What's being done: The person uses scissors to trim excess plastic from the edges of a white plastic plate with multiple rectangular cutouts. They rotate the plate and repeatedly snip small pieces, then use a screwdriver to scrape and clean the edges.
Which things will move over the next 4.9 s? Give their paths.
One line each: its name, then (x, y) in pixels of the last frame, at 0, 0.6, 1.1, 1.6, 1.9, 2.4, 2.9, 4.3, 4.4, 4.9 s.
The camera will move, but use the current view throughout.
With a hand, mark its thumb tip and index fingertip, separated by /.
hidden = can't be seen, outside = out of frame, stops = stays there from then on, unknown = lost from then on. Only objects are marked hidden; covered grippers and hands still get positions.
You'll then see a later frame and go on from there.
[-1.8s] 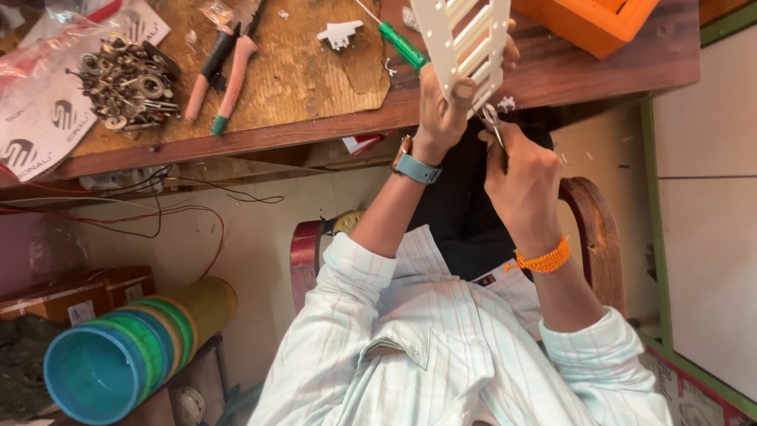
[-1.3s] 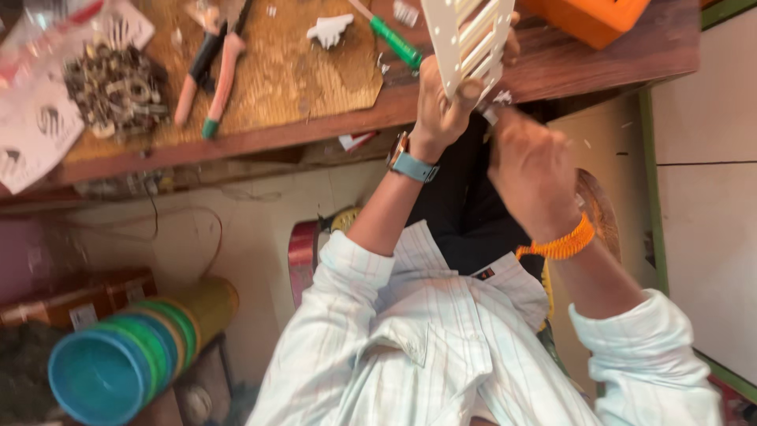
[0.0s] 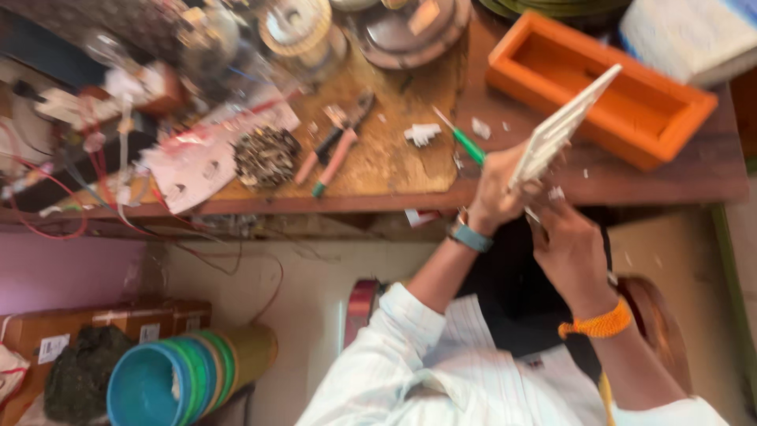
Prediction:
white plastic plate with rectangular cutouts: (561, 130) (536, 126) (548, 131) (524, 128) (513, 128) (510, 138) (510, 127) (499, 127) (497, 125) (488, 131)
small metal scissors: (533, 217) (557, 196) (559, 202) (556, 204) (546, 206) (560, 206) (548, 199) (542, 210) (536, 208) (545, 213)
left hand: (540, 174)/(553, 148) (530, 176)/(556, 145) (542, 176)/(562, 140) (516, 167)/(554, 132) (495, 154)/(542, 128) (488, 137)/(541, 126) (494, 140)/(539, 120) (476, 135)/(528, 118) (472, 134)/(527, 118) (469, 132)/(517, 116)
right hand: (539, 222)/(535, 201) (555, 203)/(556, 199) (564, 211)/(564, 204) (564, 220)/(563, 208) (550, 218)/(552, 208) (554, 208)/(562, 215) (553, 204)/(555, 208) (523, 199)/(526, 187) (526, 196)/(530, 191) (520, 214)/(537, 181)

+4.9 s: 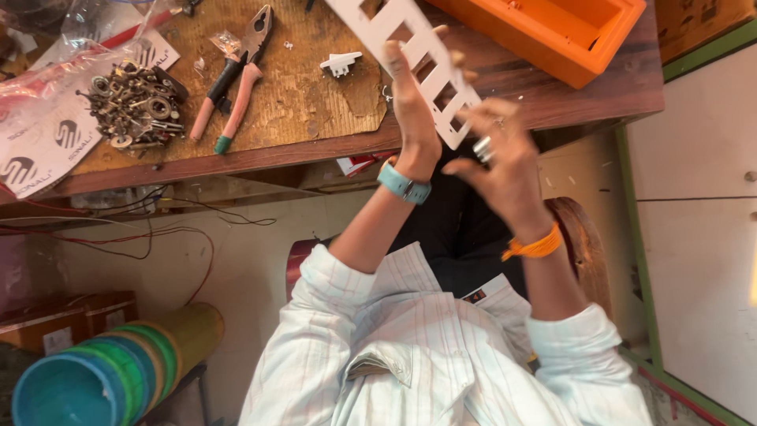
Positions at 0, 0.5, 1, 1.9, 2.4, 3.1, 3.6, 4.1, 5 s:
white plastic plate with rectangular cutouts: (414, 53) (463, 79) (412, 87) (414, 49) (494, 45) (479, 57) (557, 60) (540, 65) (462, 72)
small metal scissors: (484, 149) (521, 190) (508, 185) (498, 140) (506, 125) (511, 133) (510, 141) (510, 149) (485, 159)
left hand: (392, 55)/(444, 34) (341, 80)/(420, 27) (375, 116)/(410, 39) (384, 75)/(452, 19) (468, 102)/(517, 48) (465, 98)/(516, 39) (510, 127)/(546, 50) (495, 131)/(546, 61) (440, 98)/(499, 41)
right hand: (459, 152)/(473, 113) (532, 149)/(518, 146) (495, 153)/(486, 155) (500, 148)/(495, 131) (509, 132)/(513, 130) (521, 154)/(517, 139) (520, 155)/(515, 134) (501, 166)/(498, 160) (491, 169)/(493, 163)

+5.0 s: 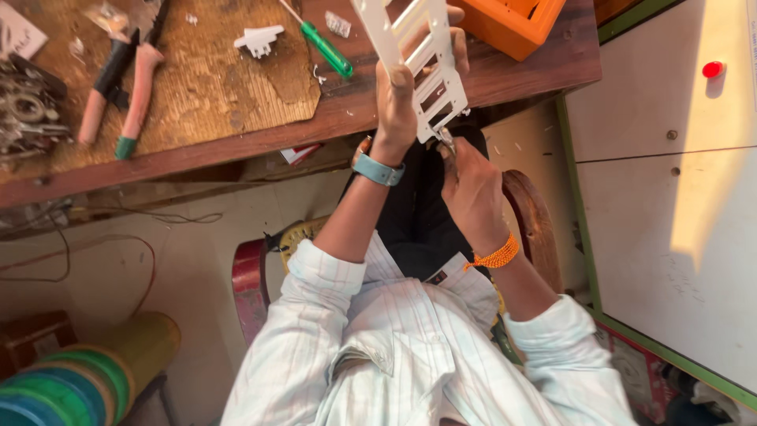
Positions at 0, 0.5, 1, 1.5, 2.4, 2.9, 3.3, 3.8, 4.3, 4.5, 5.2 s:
white plastic plate with rectangular cutouts: (420, 50) (421, 39) (394, 29) (396, 28) (449, 18) (478, 37) (483, 38) (460, 27) (506, 38) (486, 40) (492, 43)
small metal scissors: (447, 142) (446, 135) (461, 175) (463, 139) (485, 136) (529, 172) (448, 134) (444, 134) (470, 128) (481, 126) (475, 140)
left hand: (400, 81)/(456, 13) (399, 65)/(454, 5) (391, 77)/(455, 11) (366, 53)/(450, 1) (440, 78)/(473, 35) (451, 106)/(489, 25) (451, 110)/(491, 16) (446, 94)/(481, 9) (476, 114)/(495, 18) (476, 108)/(500, 19) (473, 119)/(496, 27)
right hand: (455, 152)/(456, 146) (446, 138)/(448, 146) (467, 145)/(450, 152) (427, 134)/(433, 120) (479, 140)/(481, 122) (465, 128)/(461, 98) (454, 135)/(450, 132) (458, 139)/(455, 133) (464, 129)/(467, 141) (467, 129)/(462, 116) (467, 129)/(469, 128)

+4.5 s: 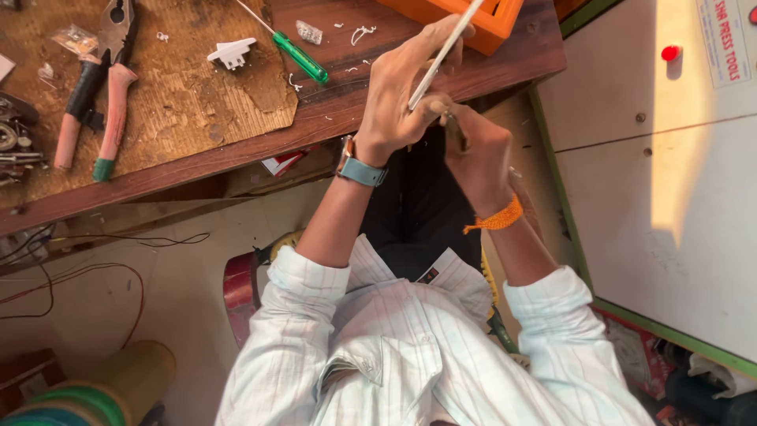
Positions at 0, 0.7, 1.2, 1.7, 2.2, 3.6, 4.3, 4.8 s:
white plastic plate with rectangular cutouts: (450, 41) (456, 45) (509, 45) (445, 48) (483, 48) (470, 43) (466, 51) (478, 54)
small metal scissors: (454, 125) (450, 139) (447, 149) (435, 131) hidden (449, 130) (438, 130) (451, 124)
left hand: (446, 109)/(462, 21) (443, 120)/(459, 29) (469, 126)/(475, 33) (439, 114)/(464, 34) (462, 116)/(464, 28) (465, 99)/(479, 17) (452, 109)/(480, 27) (452, 108)/(473, 30)
right hand: (441, 130)/(436, 118) (442, 130)/(444, 128) (440, 141)/(441, 138) (439, 140)/(431, 131) (446, 136)/(440, 133) (437, 133)/(432, 127) (430, 132)/(427, 120) (440, 127)/(442, 125)

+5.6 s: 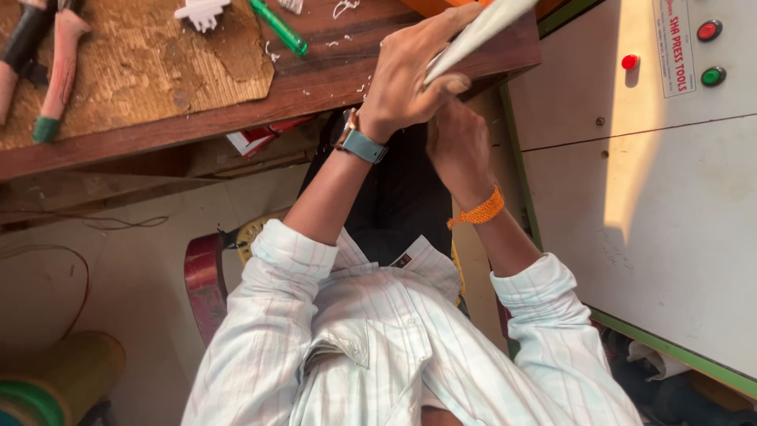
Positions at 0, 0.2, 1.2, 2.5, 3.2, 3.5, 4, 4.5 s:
white plastic plate with rectangular cutouts: (487, 26) (475, 29) (341, 21) (359, 15) (357, 14) (369, 13) (376, 30) (374, 12)
small metal scissors: (445, 114) (445, 116) (451, 133) (474, 140) (406, 96) (404, 99) (413, 99) (408, 171)
left hand: (463, 88)/(479, 1) (449, 89)/(469, 13) (396, 21)/outside (339, 39)/outside (332, 48)/outside (351, 66)/(401, 4) (361, 72)/(396, 28) (352, 57)/(387, 3)
right hand: (431, 111)/(431, 104) (432, 134)/(427, 128) (409, 113)/(421, 104) (458, 150)/(454, 136) (419, 91)/(406, 79) (422, 104)/(407, 82) (431, 119)/(409, 86) (415, 159)/(404, 153)

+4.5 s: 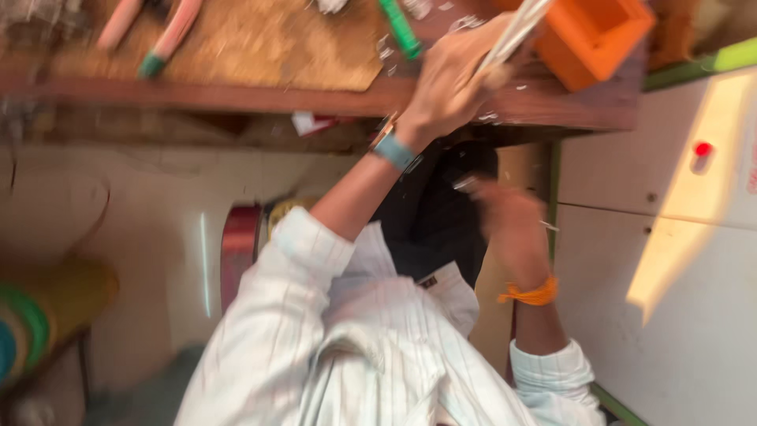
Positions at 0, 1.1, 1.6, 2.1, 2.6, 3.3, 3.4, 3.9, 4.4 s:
white plastic plate with rectangular cutouts: (518, 28) (514, 15) (504, 19) (450, 18) (452, 17) (447, 11) (485, 7) (502, 5) outside
small metal scissors: (475, 189) (488, 113) (502, 106) (480, 115) (495, 114) (541, 118) (537, 118) (488, 115) (501, 129)
left hand: (488, 70)/(525, 21) (484, 84)/(521, 28) (472, 84)/(520, 31) (422, 14)/outside (417, 24)/outside (425, 47)/(489, 5) (460, 70)/(509, 20) (474, 73)/(516, 21) (443, 22)/outside
right hand: (487, 179)/(476, 170) (500, 127)/(493, 99) (500, 111)/(499, 94) (479, 124)/(477, 120) (483, 123)/(481, 117) (519, 111)/(513, 109) (512, 111)/(514, 107) (496, 114)/(493, 100) (454, 135)/(489, 95)

